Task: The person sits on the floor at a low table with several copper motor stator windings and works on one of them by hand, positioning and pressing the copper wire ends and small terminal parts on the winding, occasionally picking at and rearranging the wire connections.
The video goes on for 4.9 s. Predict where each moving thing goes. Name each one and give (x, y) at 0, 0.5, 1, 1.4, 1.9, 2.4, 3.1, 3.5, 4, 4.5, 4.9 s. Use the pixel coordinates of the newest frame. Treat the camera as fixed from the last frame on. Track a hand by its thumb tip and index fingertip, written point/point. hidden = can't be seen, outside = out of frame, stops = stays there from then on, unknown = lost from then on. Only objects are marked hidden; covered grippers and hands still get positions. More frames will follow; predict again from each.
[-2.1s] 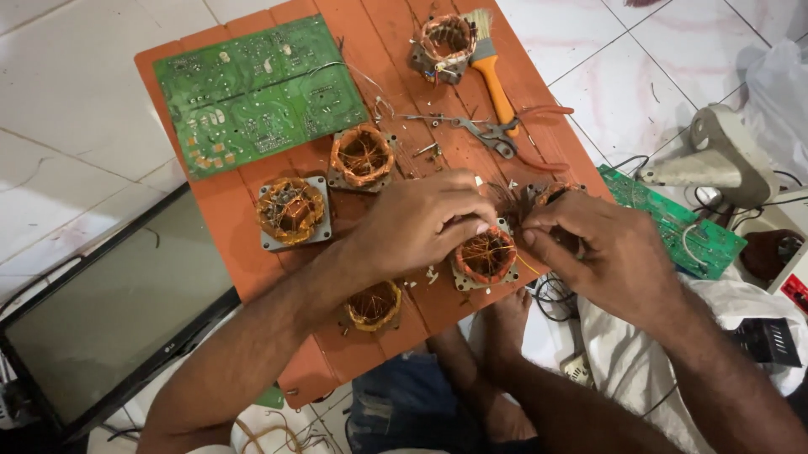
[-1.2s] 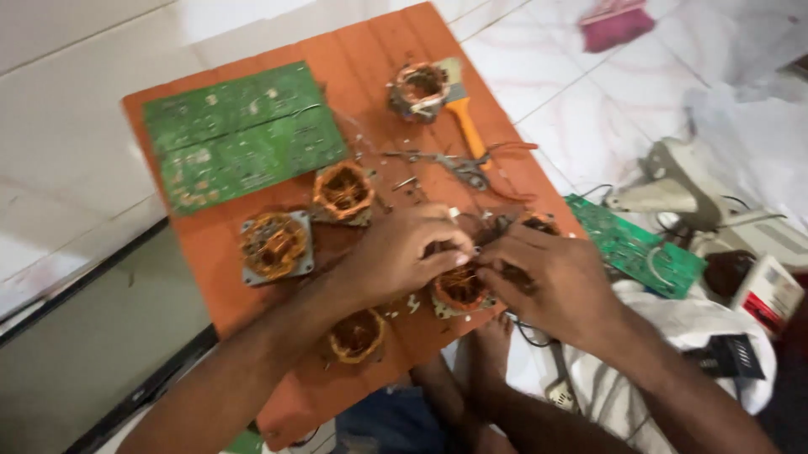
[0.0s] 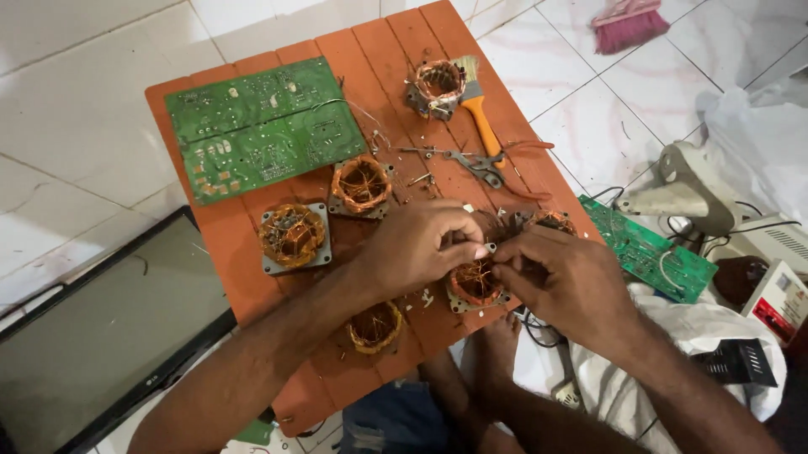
right hand: (504, 276)/(502, 262) (502, 268)/(510, 255) (488, 260)/(503, 252) (488, 258)/(491, 249) (491, 255)/(494, 246) (503, 266)/(504, 254) (496, 256)/(493, 261) (497, 250)/(499, 257) (503, 257)/(506, 248) (550, 262)/(551, 253) (549, 278)/(551, 269)

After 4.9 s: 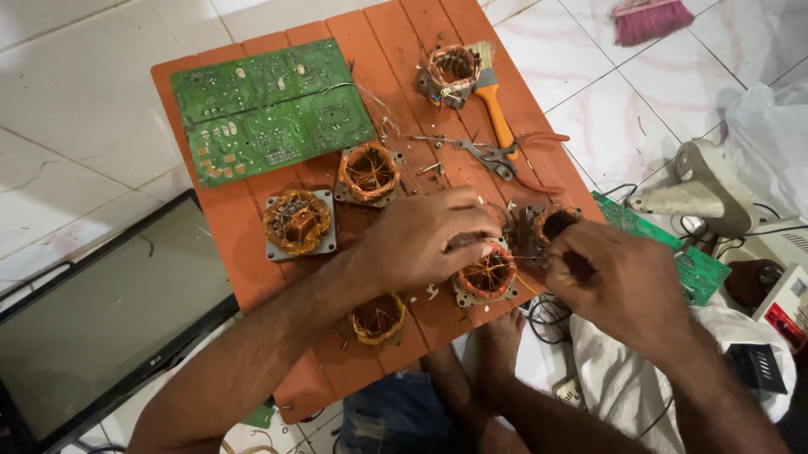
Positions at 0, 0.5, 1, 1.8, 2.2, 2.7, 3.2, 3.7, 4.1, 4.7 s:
copper-wound motor stator: (485, 270) (492, 270) (495, 271) (499, 271) (500, 267) (499, 258) (496, 244) (479, 235) (479, 233) (488, 232)
left hand: (485, 249)/(492, 234) (490, 255)/(491, 251) (493, 257)/(497, 252) (503, 274)/(501, 251) (512, 309)/(507, 232) (497, 286)/(519, 232) (476, 266)/(513, 219) (483, 263)/(498, 203) (475, 262)/(500, 212) (490, 246)/(485, 242)
right hand: (561, 272)/(563, 264) (548, 257)/(548, 252) (570, 258)/(571, 248) (574, 260)/(573, 252) (573, 270)/(569, 262) (570, 277)/(566, 275) (563, 285)/(558, 273) (554, 285)/(551, 278) (527, 303)/(524, 296) (501, 332)/(494, 325)

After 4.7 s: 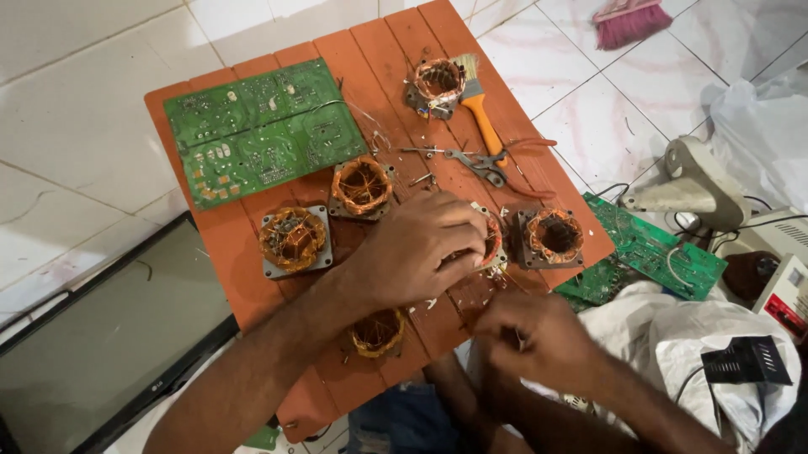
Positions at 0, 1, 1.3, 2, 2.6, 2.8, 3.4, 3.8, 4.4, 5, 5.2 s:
copper-wound motor stator: (477, 242) (491, 242) (495, 242) (495, 236) (475, 239) (476, 238) (475, 236) (473, 236) (474, 234) stops
left hand: (480, 257)/(475, 252) (496, 256)/(493, 254) (495, 257)/(488, 257) (489, 262)/(489, 255) (479, 253)/(479, 249) (486, 251)/(479, 249) (482, 258)/(478, 252) (483, 253)/(476, 253) (480, 253)/(482, 245) (478, 247)/(479, 245) (474, 245)/(478, 245)

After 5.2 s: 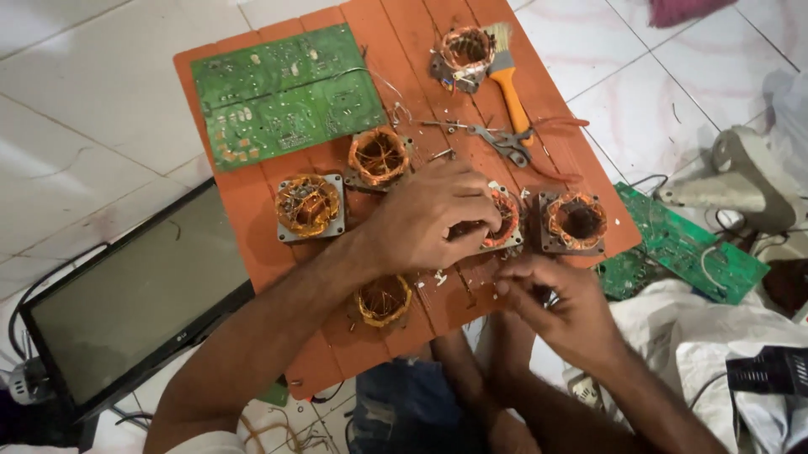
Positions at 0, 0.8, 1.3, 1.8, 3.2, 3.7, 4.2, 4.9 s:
left hand: (488, 228)/(492, 227) (488, 230)/(483, 233) (488, 235)/(483, 237) (497, 239)/(485, 238) (491, 229)/(486, 224) (485, 233)/(475, 227) (486, 237)/(477, 225) (499, 228)/(493, 224)
right hand: (504, 289)/(499, 281) (501, 287)/(499, 284) (505, 289)/(499, 285) (508, 258)/(504, 238) (501, 243)/(503, 239) (530, 249)/(519, 236) (515, 252)/(504, 237) (500, 243)/(500, 239)

